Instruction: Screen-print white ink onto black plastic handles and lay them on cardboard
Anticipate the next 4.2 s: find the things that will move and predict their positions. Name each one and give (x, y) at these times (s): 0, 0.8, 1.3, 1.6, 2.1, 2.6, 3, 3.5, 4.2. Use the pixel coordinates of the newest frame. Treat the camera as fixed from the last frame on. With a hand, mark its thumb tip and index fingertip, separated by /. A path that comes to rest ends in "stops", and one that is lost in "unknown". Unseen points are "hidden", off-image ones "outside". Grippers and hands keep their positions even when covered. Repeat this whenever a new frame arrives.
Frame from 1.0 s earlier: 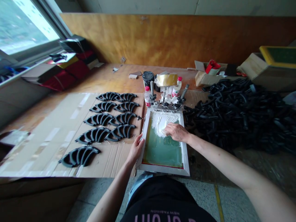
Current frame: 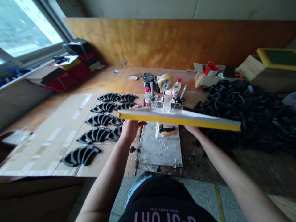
screen printing frame with green mesh: (173, 117) (172, 110) (172, 110) (170, 125) (164, 141) (164, 140) (164, 141) (173, 108) (159, 109)
small ink-covered squeegee: (167, 102) (167, 102) (167, 102) (167, 102) (166, 114) (164, 125) (163, 120) (169, 102) (169, 102)
curved black plastic handle: (166, 129) (123, 155) stops
curved black plastic handle: hidden (199, 143) (167, 128) hidden hidden hidden hidden (167, 129) (114, 164)
left hand: (134, 109)/(141, 108) (125, 153)/(124, 161) (131, 112)/(134, 113) (133, 114)/(141, 115) (145, 140)/(143, 134) (144, 140)/(143, 135) (144, 139)/(142, 134) (135, 106)/(142, 106) (116, 161)/(119, 168)

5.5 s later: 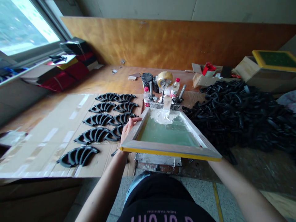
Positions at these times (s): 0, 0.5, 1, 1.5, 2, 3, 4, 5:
screen printing frame with green mesh: (166, 133) (170, 121) (167, 132) (163, 139) (162, 140) (173, 109) (173, 109) (164, 139)
small ink-covered squeegee: (167, 104) (167, 104) (167, 104) (164, 116) (159, 127) (168, 101) stops
curved black plastic handle: hidden hidden hidden hidden hidden (163, 128) (116, 158) (114, 155)
left hand: (131, 117)/(141, 119) (134, 112)/(139, 112) (135, 120)/(140, 122) (143, 138)/(142, 133) (143, 138)/(142, 134) (147, 124)/(152, 127) (119, 143)/(118, 149) (137, 130)/(140, 130)

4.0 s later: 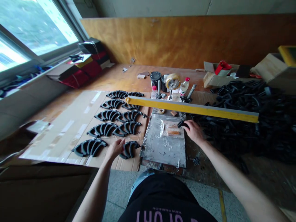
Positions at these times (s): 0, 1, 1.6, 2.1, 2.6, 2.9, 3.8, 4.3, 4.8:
screen printing frame with green mesh: (183, 107) (170, 139) (168, 138) (168, 139) (179, 112) (179, 110) (179, 110) (179, 110) (172, 134)
small ink-covered squeegee: (175, 97) (175, 97) (166, 129) (166, 120) (175, 99) stops
curved black plastic handle: (184, 125) hidden hidden hidden (171, 128) (164, 129) (120, 152) (115, 151) (115, 151)
curved black plastic handle: hidden hidden hidden hidden hidden hidden (191, 133) (169, 127) hidden
left hand: (126, 139)/(125, 144) (143, 127)/(147, 128) (147, 138)/(148, 135) (148, 137)/(147, 133) (142, 103)/(147, 102) (158, 133)/(162, 136) (124, 149)/(120, 156) (141, 113)/(144, 114) (140, 124)/(146, 123)

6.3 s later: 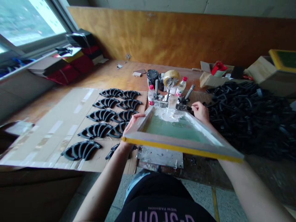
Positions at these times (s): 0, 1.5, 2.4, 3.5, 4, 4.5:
screen printing frame with green mesh: (175, 128) (180, 105) stops
large taped cardboard sheet: (78, 128) (78, 128) (78, 128) (61, 133) (8, 134) outside
left hand: (136, 117)/(143, 116) (108, 156)/(111, 162) (102, 189)/(107, 190) (15, 156)/(16, 157) outside (16, 172)/(5, 178)
right hand: (189, 109)/(189, 106) (199, 128)/(199, 130) (162, 138)/(159, 129) unknown

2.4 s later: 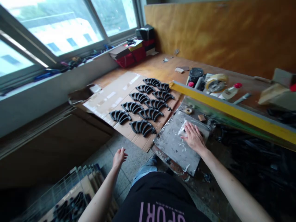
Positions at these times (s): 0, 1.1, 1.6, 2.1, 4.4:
large taped cardboard sheet: (129, 106) (118, 100) (100, 90) (94, 87) (125, 94)
left hand: (124, 148)/(126, 151) (92, 103)/(92, 104) (73, 99)/(68, 100) (92, 110)/(88, 112) (119, 121)/(120, 122)

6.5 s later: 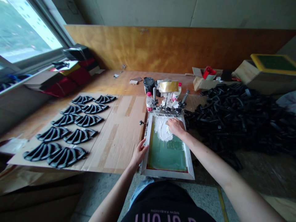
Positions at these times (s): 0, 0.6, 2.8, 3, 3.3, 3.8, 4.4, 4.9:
screen printing frame with green mesh: (167, 145) (168, 145) (181, 118) (181, 118) (181, 118) (176, 140) (167, 144) (167, 145)
small ink-covered squeegee: (168, 123) (168, 137) (173, 106) (173, 106) (173, 106) (173, 106) (167, 130) (168, 134)
curved black plastic handle: hidden hidden (211, 137) (181, 134) (170, 134) hidden hidden hidden
right hand: (170, 125)/(169, 125) (169, 136)/(167, 137) (204, 136)/(205, 133) (180, 136)/(177, 133) (168, 137)/(165, 133) (186, 131)/(184, 129) (170, 130)/(168, 131) (168, 134)/(166, 133)

